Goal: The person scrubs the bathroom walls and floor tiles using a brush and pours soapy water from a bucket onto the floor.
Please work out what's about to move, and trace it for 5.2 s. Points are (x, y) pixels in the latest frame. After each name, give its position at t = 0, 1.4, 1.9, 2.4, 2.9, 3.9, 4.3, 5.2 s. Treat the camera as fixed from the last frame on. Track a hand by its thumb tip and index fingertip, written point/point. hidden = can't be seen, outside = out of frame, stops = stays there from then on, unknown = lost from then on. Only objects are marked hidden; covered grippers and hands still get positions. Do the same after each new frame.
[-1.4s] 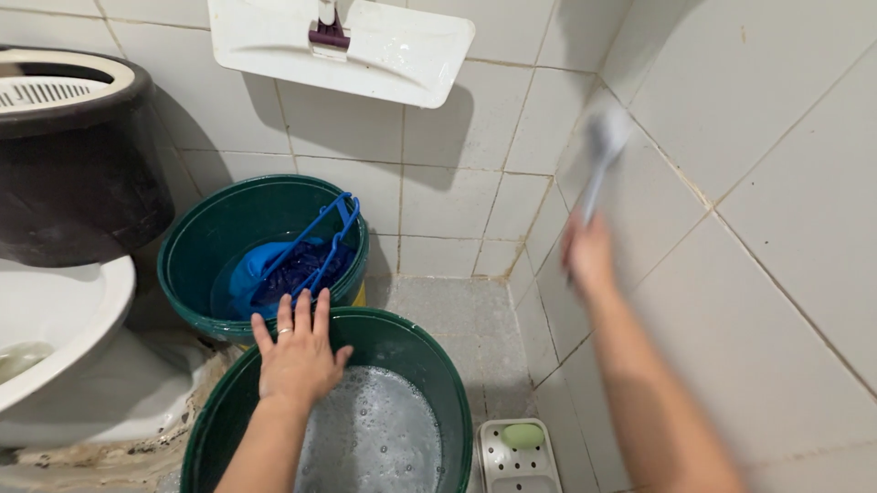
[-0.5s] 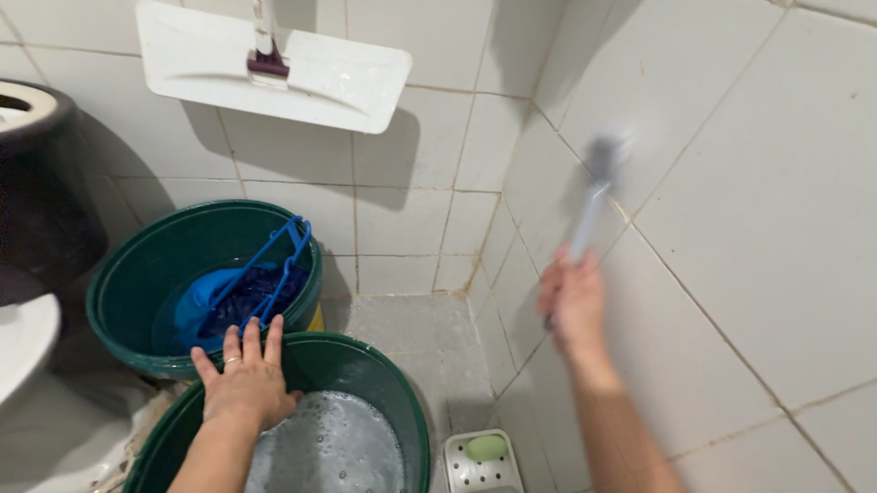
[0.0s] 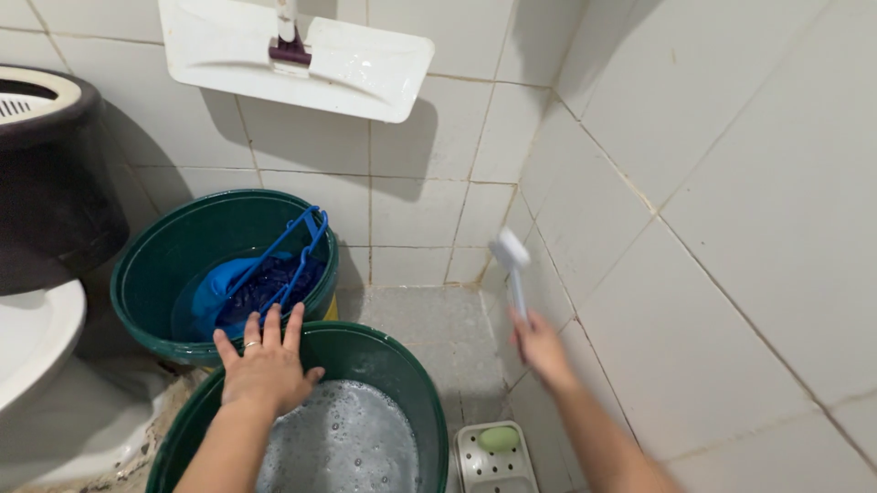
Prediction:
grey scrub brush with white bristles: (515, 283) (489, 212) (462, 250) (409, 323) (340, 442) (493, 211) (516, 179) (504, 319)
left hand: (317, 374)/(294, 305) (314, 344)/(312, 325) (318, 342)/(313, 326) (311, 338)/(311, 328) (266, 367)/(268, 347) (338, 365)/(314, 312) (343, 365)/(317, 320) (346, 367)/(316, 327)
right hand: (515, 315)/(513, 332) (483, 236)/(496, 262) (468, 270)/(483, 282) (445, 305)/(457, 310) (373, 426)/(364, 424) (501, 246)/(506, 224) (521, 222)/(525, 205) (504, 340)/(505, 325)

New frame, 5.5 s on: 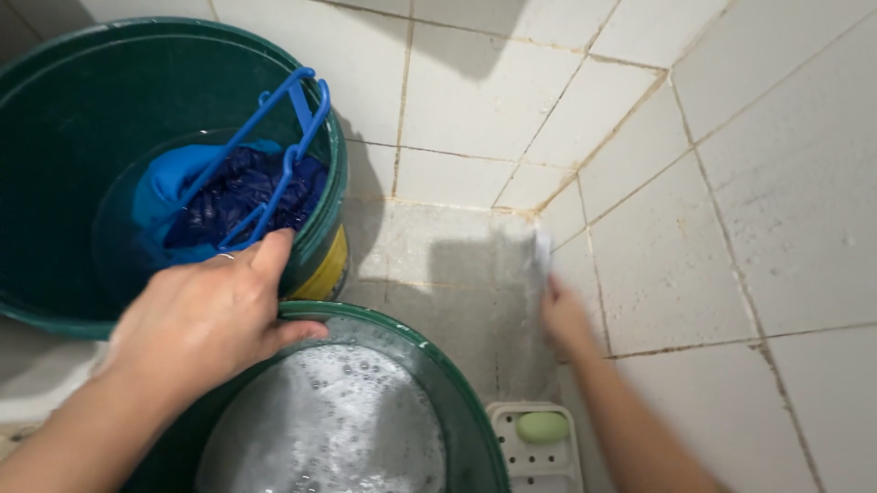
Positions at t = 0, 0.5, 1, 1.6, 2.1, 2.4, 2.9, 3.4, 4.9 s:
grey scrub brush with white bristles: (545, 270) (554, 330) (542, 372) (520, 318) (424, 301) (536, 251) (413, 260) (410, 283) (458, 112)
left hand: (318, 336)/(268, 272) (332, 328)/(282, 255) (335, 323)/(274, 258) (339, 334)/(281, 267) (336, 330)/(280, 265) (322, 342)/(281, 271) (328, 339)/(284, 268) (330, 335)/(288, 262) (324, 345)/(288, 259)
right hand: (540, 284)/(542, 266) (555, 362)/(559, 336) (555, 399)/(556, 374) (524, 342)/(523, 345) (442, 347)/(440, 322) (533, 273)/(536, 259) (431, 265)/(419, 251) (449, 288)/(436, 271) (466, 176)/(472, 141)

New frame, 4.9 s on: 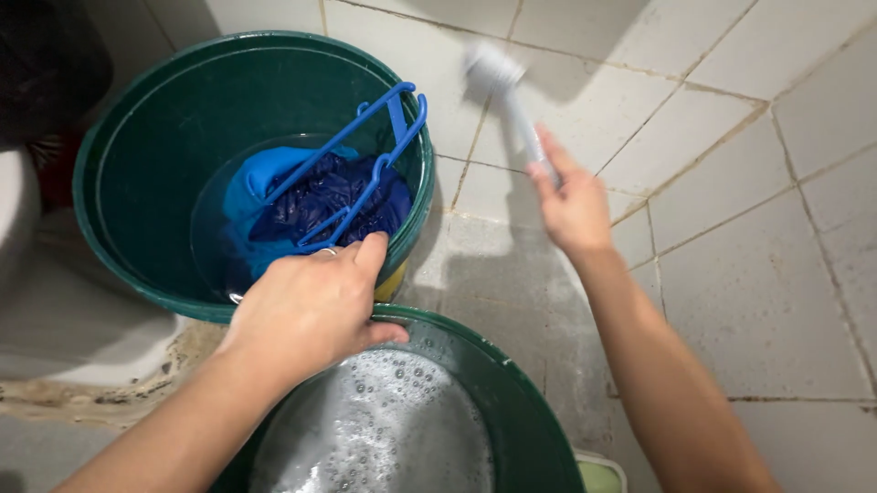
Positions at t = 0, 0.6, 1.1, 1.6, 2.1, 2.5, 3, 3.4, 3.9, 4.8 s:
grey scrub brush with white bristles: (522, 123) (571, 148) (652, 158) (679, 138) (577, 222) (537, 236) (536, 229) (574, 121) (627, 109) (627, 149)
left hand: (400, 342)/(372, 256) (394, 353)/(361, 272) (382, 344)/(340, 271) (381, 338)/(337, 265) (388, 333)/(343, 252) (383, 334)/(336, 250) (390, 329)/(342, 243) (387, 338)/(343, 252) stops
right hand: (524, 187)/(532, 152) (573, 192)/(588, 162) (640, 197)/(615, 227) (664, 167)/(624, 190) (584, 211)/(567, 231) (539, 233)/(529, 237) (540, 226)/(520, 237) (550, 158)/(522, 177) (613, 153)/(586, 171) (599, 176)/(589, 183)

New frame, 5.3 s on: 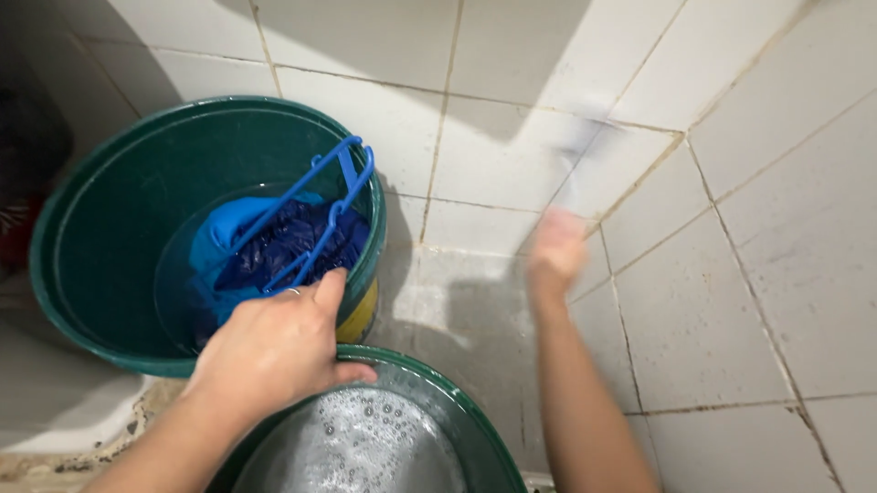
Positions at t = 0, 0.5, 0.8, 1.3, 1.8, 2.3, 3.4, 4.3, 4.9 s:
grey scrub brush with white bristles: (571, 185) (554, 202) (455, 217) (531, 259) (583, 294) (524, 277) (590, 272) (572, 271) (566, 282)
left hand: (373, 386)/(340, 281) (372, 388)/(340, 282) (381, 386)/(341, 284) (387, 392)/(343, 290) (388, 391)/(341, 294) (398, 384)/(352, 296) (408, 375)/(351, 285) stops
right hand: (542, 212)/(552, 217) (541, 235)/(535, 241) (470, 253)/(474, 258) (517, 271)/(497, 285) (573, 307)/(570, 313) (524, 295)/(526, 293) (595, 290)/(593, 270) (572, 296)/(567, 278) (569, 291)/(568, 299)

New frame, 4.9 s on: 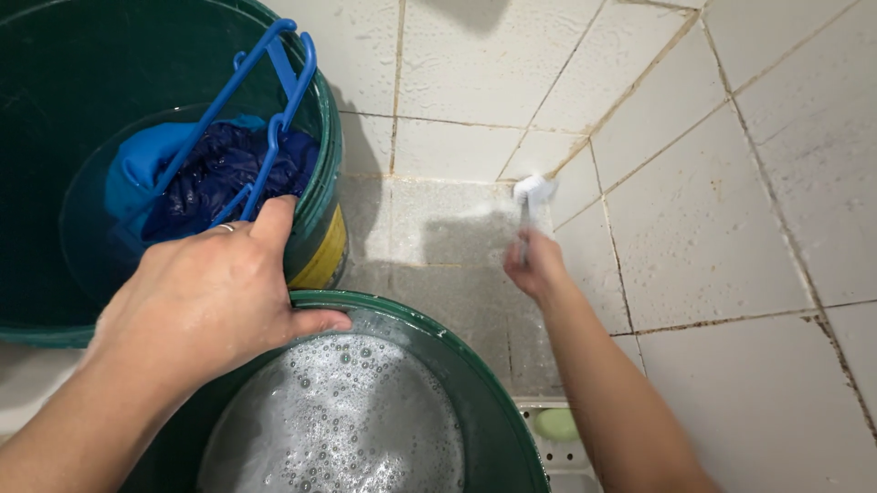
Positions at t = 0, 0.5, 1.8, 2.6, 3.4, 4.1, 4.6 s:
grey scrub brush with white bristles: (526, 220) (539, 177) (553, 146) (528, 223) (498, 206) (487, 281) (536, 309)
right hand: (529, 229)/(528, 238) (507, 189)/(510, 196) (543, 170)/(550, 167) (537, 245)/(532, 243) (505, 240)/(500, 214) (495, 300)/(496, 270) (533, 343)/(533, 312)

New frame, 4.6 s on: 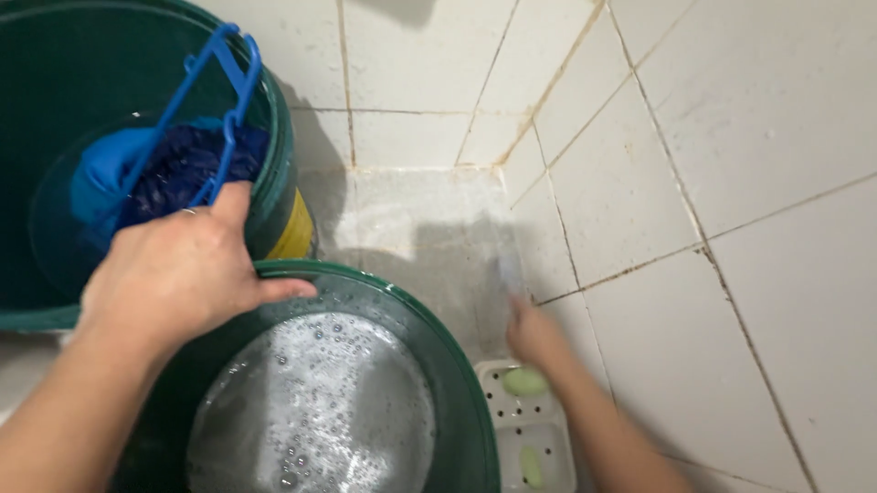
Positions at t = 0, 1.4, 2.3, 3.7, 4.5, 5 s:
grey scrub brush with white bristles: (513, 283) (523, 298) (755, 474) outside hidden hidden
left hand: (309, 292)/(225, 218) outside outside/(85, 461) (392, 448)/(299, 328) (385, 442)/(305, 353) (371, 443)/(301, 346)
right hand: (511, 316)/(511, 287) (512, 330)/(518, 268) outside/(851, 476) (858, 429)/outside unknown

